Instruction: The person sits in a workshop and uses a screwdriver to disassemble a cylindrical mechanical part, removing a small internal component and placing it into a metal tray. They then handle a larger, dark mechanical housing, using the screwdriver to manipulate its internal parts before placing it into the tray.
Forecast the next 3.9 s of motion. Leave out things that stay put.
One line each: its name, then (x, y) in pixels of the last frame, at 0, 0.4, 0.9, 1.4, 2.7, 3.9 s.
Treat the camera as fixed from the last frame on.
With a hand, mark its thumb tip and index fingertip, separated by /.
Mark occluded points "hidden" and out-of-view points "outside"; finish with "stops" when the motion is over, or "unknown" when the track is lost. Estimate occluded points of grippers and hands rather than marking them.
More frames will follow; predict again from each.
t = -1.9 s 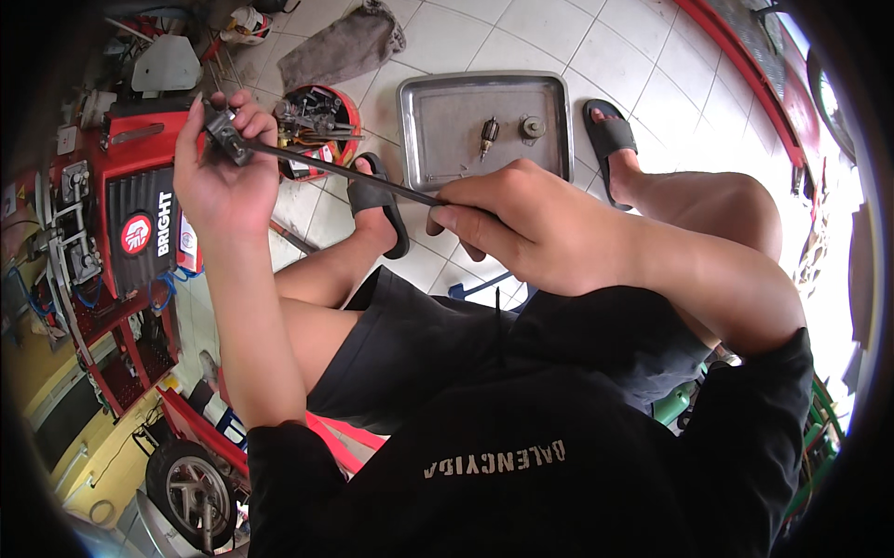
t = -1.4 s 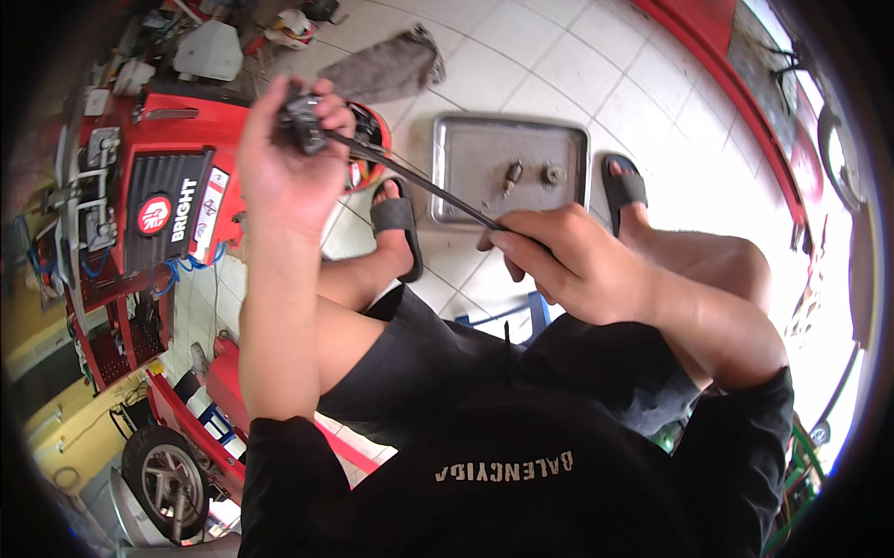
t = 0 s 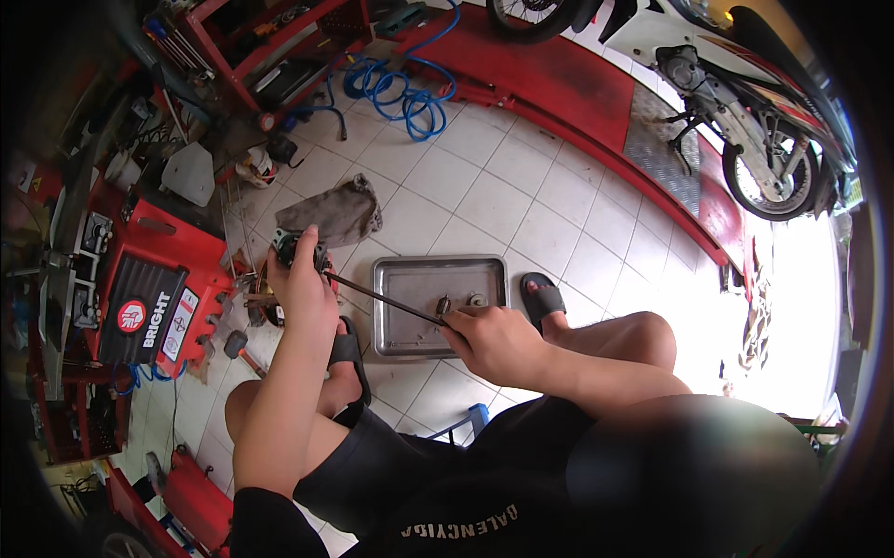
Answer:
dark metal motor end housing: (298, 251) (319, 240) (346, 254) (357, 256) (401, 272) (399, 266)
long red-handled screwdriver: (426, 318) (423, 324) (433, 354) (437, 358) (464, 284) (476, 293)
left hand: (311, 229)/(298, 234) (336, 223)/(326, 225) (360, 237)/(351, 235) (372, 239)/(363, 240) (371, 262)/(405, 254) (363, 254)/(391, 248)
right hand: (448, 335)/(454, 331) (444, 343)/(443, 349) (424, 377)/(424, 375) (423, 378)/(431, 374) (420, 298)/(438, 298) (430, 302)/(436, 307)

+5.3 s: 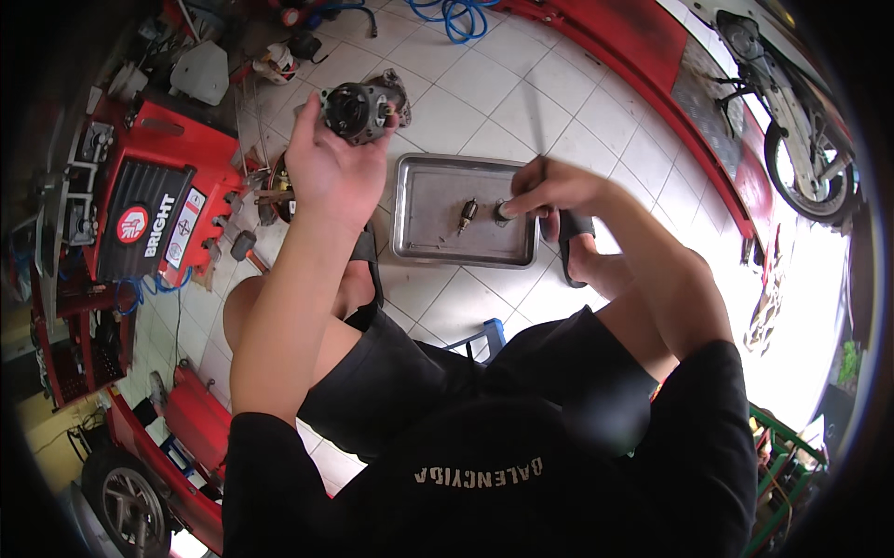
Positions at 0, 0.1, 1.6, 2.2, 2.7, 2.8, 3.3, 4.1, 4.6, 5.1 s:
dark metal motor end housing: (355, 112) (347, 114) (434, 100) (402, 81) hidden hidden hidden hidden hidden hidden
long red-handled screwdriver: (545, 174) (498, 180) (436, 229) (426, 233) (442, 225) (445, 227) (453, 242) (458, 253) (460, 261) (453, 260)
left hand: (310, 96)/(349, 93) (307, 98)/(347, 95) (442, 88)/(452, 102) (402, 70)/(417, 80) (219, 74)/(237, 59) (199, 90)/(215, 70) (205, 87)/(221, 67) (218, 78)/(238, 56) (225, 77)/(246, 54) (229, 76)/(246, 59)
right hand: (511, 203)/(518, 208) (491, 213)/(504, 214) (471, 246)/(469, 231) (451, 230)/(446, 226) (452, 239)/(455, 229) (453, 242)/(455, 232) (460, 256)/(463, 245) (470, 266)/(471, 260) (476, 278)/(479, 273) (468, 272)/(471, 267)

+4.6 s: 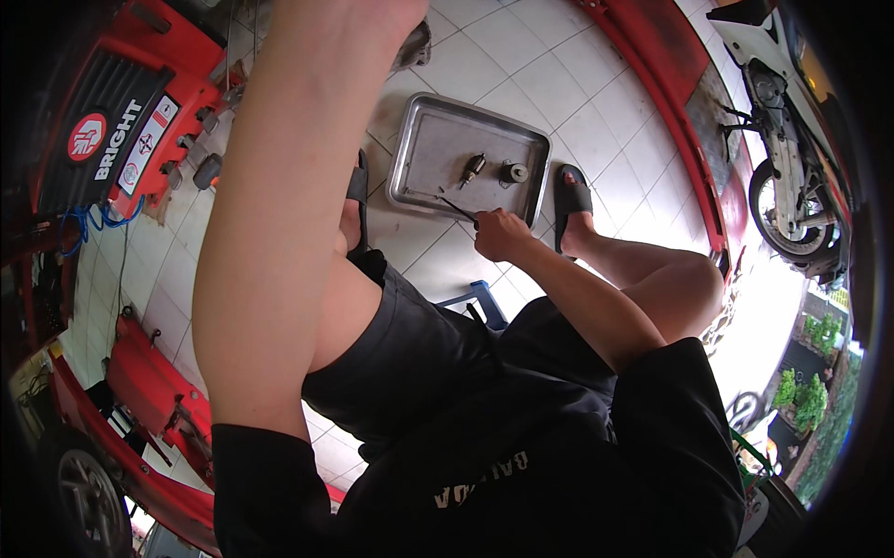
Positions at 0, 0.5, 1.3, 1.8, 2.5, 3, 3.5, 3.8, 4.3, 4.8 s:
long red-handled screwdriver: (468, 216) (461, 213) (442, 188) (448, 189) (443, 184) (468, 216) (453, 224) (451, 225) (450, 224) (443, 220)
right hand: (484, 236)/(484, 231) (478, 230)/(478, 224) (463, 210)/(459, 203) (465, 212)/(461, 205) (459, 206)/(454, 201) (482, 238)/(482, 232) (467, 249)/(466, 239) (467, 250)/(465, 240) (469, 246)/(467, 238) (461, 240)/(459, 233)

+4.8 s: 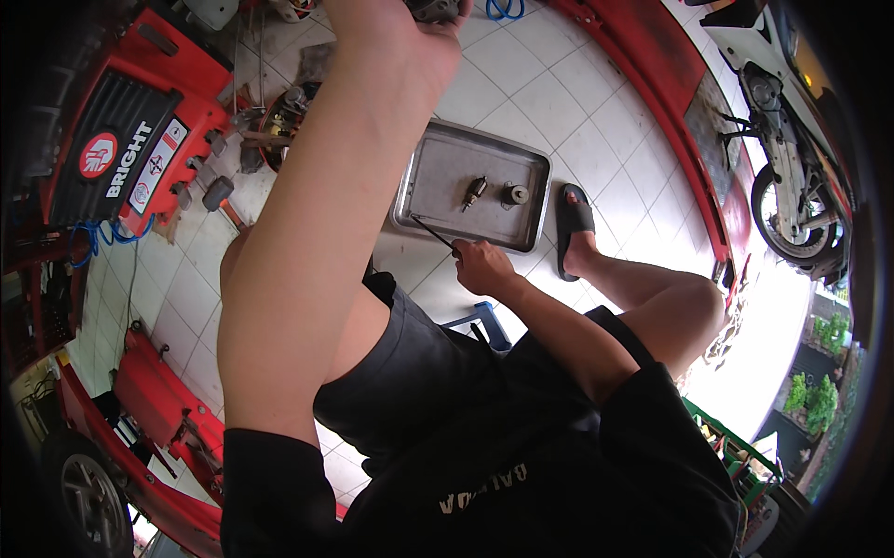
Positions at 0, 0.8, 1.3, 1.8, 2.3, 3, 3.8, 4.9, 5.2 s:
dark metal motor end housing: (434, 8) (421, 1) (444, 28) (495, 58) (495, 55) (477, 48) (477, 57) (485, 73) (482, 72)
long red-handled screwdriver: (447, 243) (516, 214) (588, 95) (579, 157) (594, 157) (662, 135) (685, 141) (638, 133) (631, 129)
left hand: outside outside outside/(439, 7) (498, 31)/(488, 14) (542, 111)/(507, 26) (529, 62)/(492, 32) (526, 54)/(494, 46) (531, 73)/(505, 59) (523, 66)/(495, 57)
right hand: (464, 262)/(462, 255) (537, 229)/(525, 211) (619, 165)/(597, 126) (606, 219)/(594, 186) (625, 223)/(618, 180) (649, 172)/(635, 178) (680, 175)/(642, 184) (642, 169)/(612, 176) (633, 160)/(604, 168)

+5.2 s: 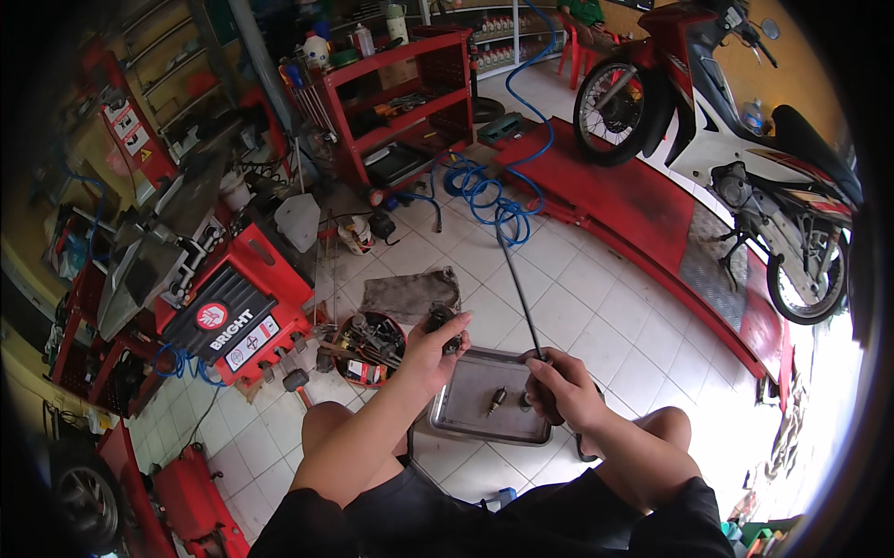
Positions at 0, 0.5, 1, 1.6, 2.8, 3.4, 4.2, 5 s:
dark metal motor end housing: (444, 326) (455, 317) (456, 318) (446, 329) (391, 329) (417, 351) (465, 320) (392, 294)
long red-handled screwdriver: (535, 339) (529, 325) (546, 329) (567, 326) (526, 387) (517, 392) (534, 371) (548, 354)
left hand: (466, 318)/(453, 314) (478, 306)/(466, 304) (479, 312)/(468, 310) (469, 325)/(455, 322) (362, 358)/(418, 258) (422, 392)/(465, 301) (454, 356)/(471, 307) (369, 324)/(403, 279)
right hand: (533, 360)/(524, 369) (529, 347)/(522, 361) (548, 351)/(535, 363) (573, 351)/(555, 356) (557, 421)/(548, 394) (559, 418)/(545, 391) (563, 404)/(554, 374) (572, 399)/(557, 376)

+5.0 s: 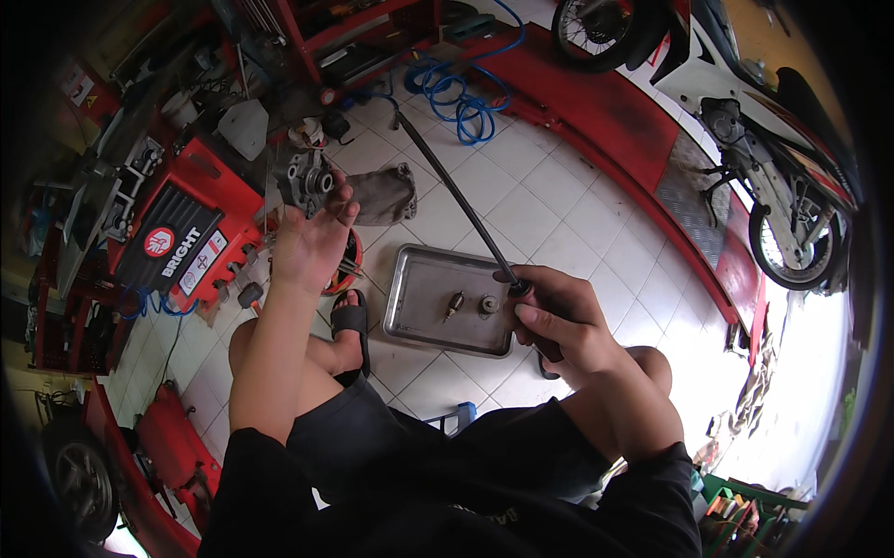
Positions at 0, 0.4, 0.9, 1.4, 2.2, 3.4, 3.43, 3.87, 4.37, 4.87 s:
dark metal motor end housing: (307, 181) (310, 183) (250, 211) (229, 261) (243, 238) (235, 257) (233, 260) (225, 275) (226, 279) (232, 278)
long red-handled screwdriver: (493, 251) (498, 251) (492, 250) (491, 250) (490, 262) (469, 282) stops
left hand: (276, 217)/(325, 165) (272, 218)/(332, 166) (213, 264)/(292, 173) (213, 287)/(268, 225) (227, 282)/(282, 196) (235, 274)/(263, 220) (239, 269)/(258, 226) (245, 246)/(247, 249) (250, 252)/(249, 251) (254, 247)/(256, 247)
right hand: (521, 308)/(505, 279) (525, 305)/(504, 275) (520, 306)/(499, 279) (516, 310)/(499, 281) (513, 307)/(489, 287) (504, 330)/(475, 314) (506, 327)/(476, 312) (499, 335)/(472, 319) stops

